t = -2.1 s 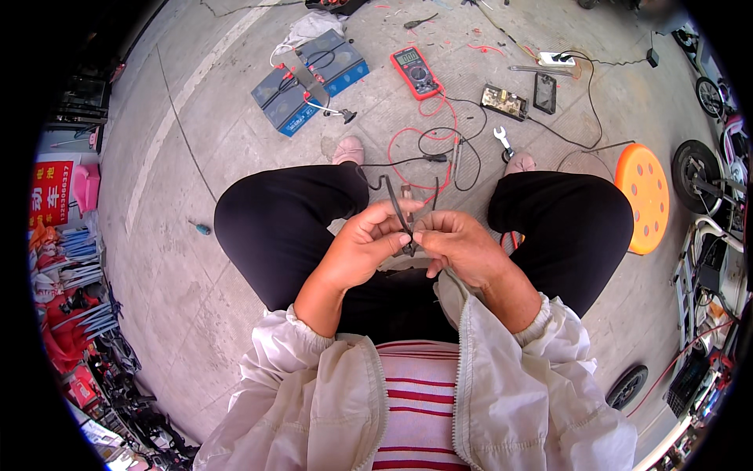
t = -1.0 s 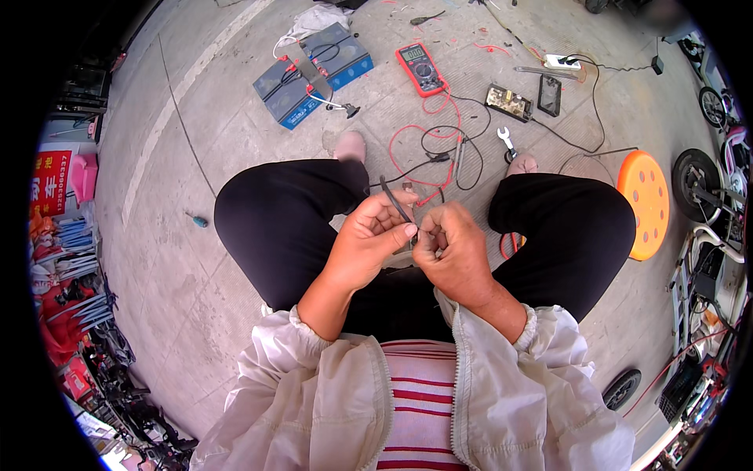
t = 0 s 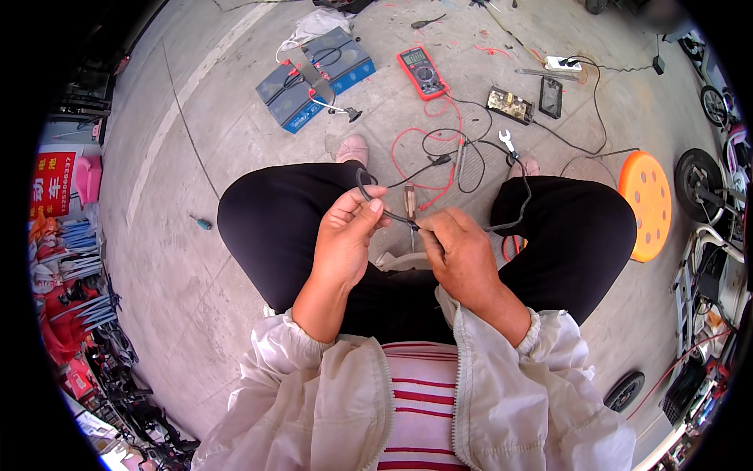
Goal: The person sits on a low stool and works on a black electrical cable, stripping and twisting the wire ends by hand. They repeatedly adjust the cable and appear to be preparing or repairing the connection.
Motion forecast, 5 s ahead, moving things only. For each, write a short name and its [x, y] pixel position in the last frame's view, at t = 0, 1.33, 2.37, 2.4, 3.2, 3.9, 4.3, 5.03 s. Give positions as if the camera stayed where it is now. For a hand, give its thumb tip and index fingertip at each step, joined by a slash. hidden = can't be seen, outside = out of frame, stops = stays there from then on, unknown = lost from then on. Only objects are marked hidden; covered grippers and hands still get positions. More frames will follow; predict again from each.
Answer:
black electrical cable: [406, 221] [397, 240] [405, 234] [405, 234] [416, 249] [409, 240] [413, 241] [396, 248]
left hand: [377, 203]/[381, 188] [382, 237]/[400, 260] [394, 239]/[399, 236] [393, 238]/[399, 236] [401, 237]/[414, 249] [399, 229]/[413, 220] [403, 236]/[426, 229] [385, 241]/[389, 204]
right hand: [425, 235]/[428, 227] [422, 241]/[404, 225] [415, 236]/[411, 238] [414, 237]/[411, 238] [426, 258]/[425, 255] [411, 253]/[413, 248] [414, 262]/[424, 255] [412, 266]/[418, 253]

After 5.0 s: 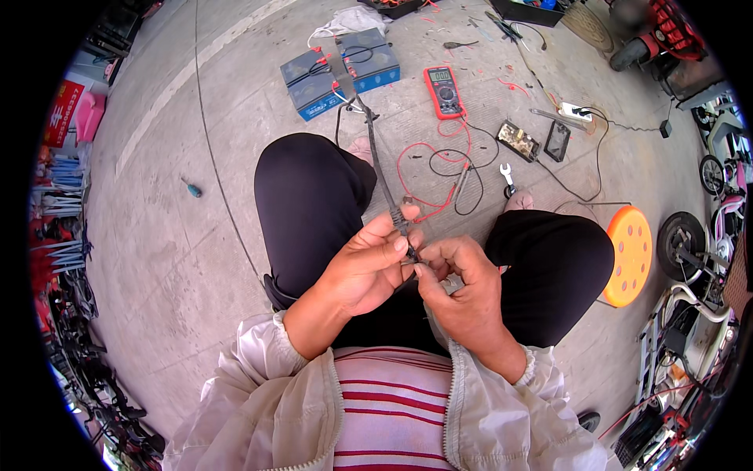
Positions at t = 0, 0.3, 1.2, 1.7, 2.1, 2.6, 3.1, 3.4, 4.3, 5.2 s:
black electrical cable: [411, 250] [409, 252] [402, 249] [395, 260] [397, 254] [394, 245] [403, 247] [432, 117] [538, 40] [526, 52]
left hand: [401, 242]/[412, 208] [400, 248]/[407, 215] [394, 243]/[390, 218] [386, 261]/[385, 238] [388, 257]/[385, 235] [394, 253]/[387, 233] [397, 244]/[391, 225] [440, 131]/[439, 110] [531, 24]/[534, 23] [507, 32]/[502, 33]
right hand: [421, 270]/[431, 259] [417, 271]/[429, 262] [423, 264]/[433, 257] [404, 276]/[417, 264] [411, 267]/[417, 266] [408, 267]/[418, 257] [409, 259]/[422, 255] [449, 155]/[468, 143] [541, 57]/[547, 52] [533, 67]/[535, 58]

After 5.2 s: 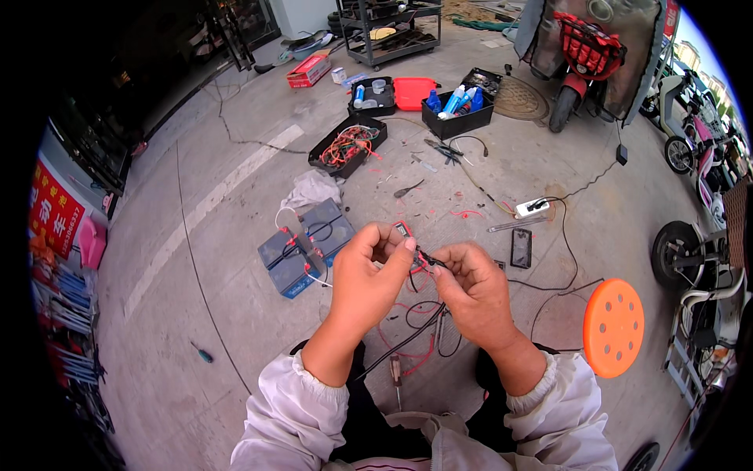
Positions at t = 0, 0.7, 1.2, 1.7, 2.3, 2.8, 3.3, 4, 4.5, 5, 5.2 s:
black electrical cable: [427, 259] [421, 270] [427, 271] [429, 275] [430, 270] [424, 276] [423, 283] [416, 334] [390, 381] [416, 412] [415, 407]
left hand: [406, 247]/[405, 243] [410, 278]/[412, 265] [414, 279]/[422, 266] [418, 287]/[423, 274] [424, 279]/[426, 272] [415, 271]/[417, 268] [411, 289]/[416, 285] [410, 338]/[418, 334] [378, 397]/[386, 391] [408, 419]/[415, 412] [408, 410]/[414, 402]
right hand: [435, 274]/[435, 263] [433, 277]/[437, 262] [433, 280]/[426, 276] [435, 281]/[439, 287] [433, 278]/[437, 282] [430, 281]/[432, 273] [437, 280]/[434, 272] [426, 345]/[426, 335] [392, 404]/[386, 405] [441, 384]/[439, 371] [423, 417]/[426, 408]

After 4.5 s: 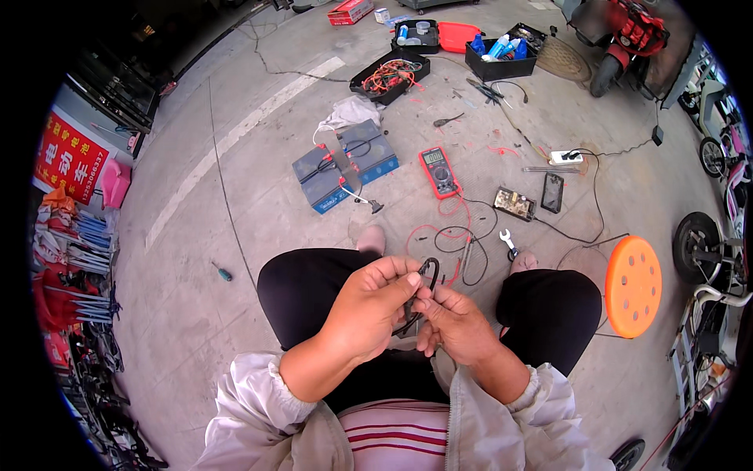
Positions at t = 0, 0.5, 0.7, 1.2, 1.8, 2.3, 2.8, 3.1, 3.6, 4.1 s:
black electrical cable: [426, 266] [445, 312] [445, 306] [455, 297] [456, 297] [451, 299] [445, 308] [445, 314] [442, 312] [439, 308]
left hand: [415, 275]/[423, 271] [436, 320]/[444, 314] [437, 312]/[444, 303] [447, 309]/[452, 298] [443, 308]/[451, 299] [439, 307]/[444, 298] [438, 304]/[443, 300] [437, 313]/[441, 307] [434, 309]/[438, 303] [438, 313]/[441, 311]
right hand: [423, 298]/[415, 300] [475, 281]/[475, 265] [453, 318]/[457, 307] [460, 308]/[465, 302] [463, 301]/[458, 300] [455, 308]/[462, 300] [454, 315]/[457, 314] [448, 317]/[449, 322] [449, 322]/[453, 312] [454, 319]/[455, 317]

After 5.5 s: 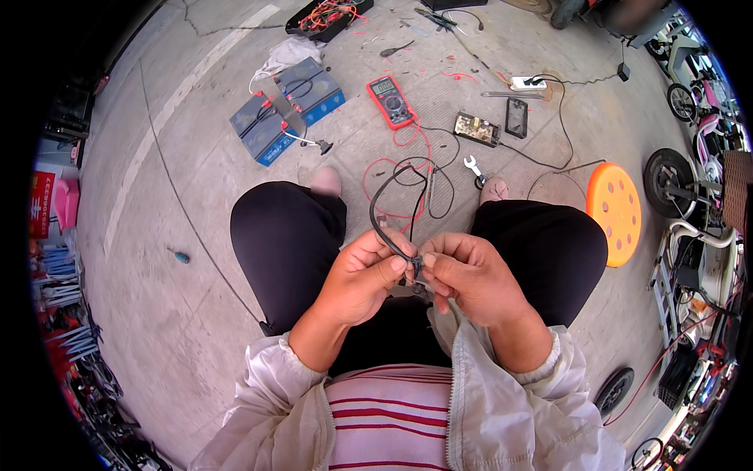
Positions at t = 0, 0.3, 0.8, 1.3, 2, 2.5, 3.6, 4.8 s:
black electrical cable: [414, 261] [411, 259] [419, 278] [408, 260] [407, 258] [397, 253] [395, 254] [404, 254]
left hand: [400, 261]/[406, 249] [398, 258]/[402, 247] [411, 285]/[408, 267] [402, 271]/[397, 251] [403, 265]/[402, 250] [397, 260]/[391, 246] [386, 251]/[388, 242] [395, 238]/[394, 242]
right hand: [428, 258]/[423, 265] [421, 264]/[418, 261] [430, 274]/[430, 278] [417, 277]/[423, 257] [414, 272]/[422, 261] stops

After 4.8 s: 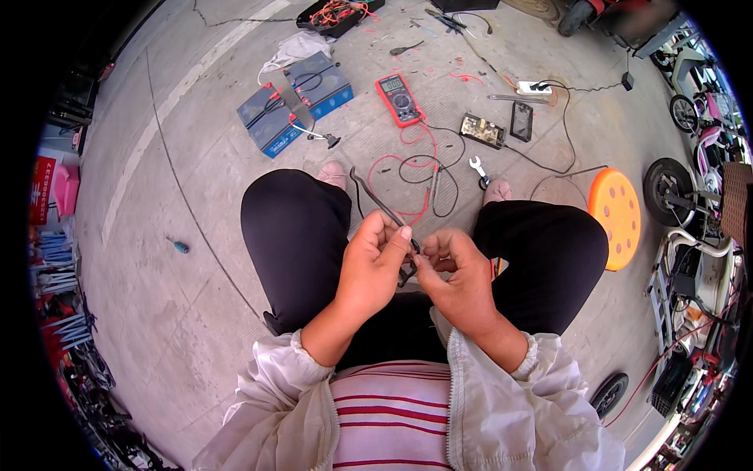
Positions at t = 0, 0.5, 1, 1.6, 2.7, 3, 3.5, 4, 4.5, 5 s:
black electrical cable: [415, 246] [413, 234] [430, 253] [433, 242] [434, 236] [427, 237] [437, 251] [430, 238] [438, 252] [433, 251]
left hand: [407, 230]/[406, 234] [416, 239]/[409, 241] [423, 266]/[431, 237] [431, 259]/[431, 205] [430, 249]/[409, 194] [425, 243]/[411, 189] [434, 251]/[425, 198] [432, 243]/[411, 190] [435, 254]/[426, 196] [429, 255]/[423, 194]
right hand: [421, 260]/[429, 249] [424, 256]/[432, 249] [434, 269]/[433, 272] [452, 247]/[446, 249] [434, 242]/[436, 241] [429, 246]/[434, 246] [450, 256]/[449, 259] [431, 253]/[439, 251] [446, 262]/[451, 260] [442, 258]/[442, 255]

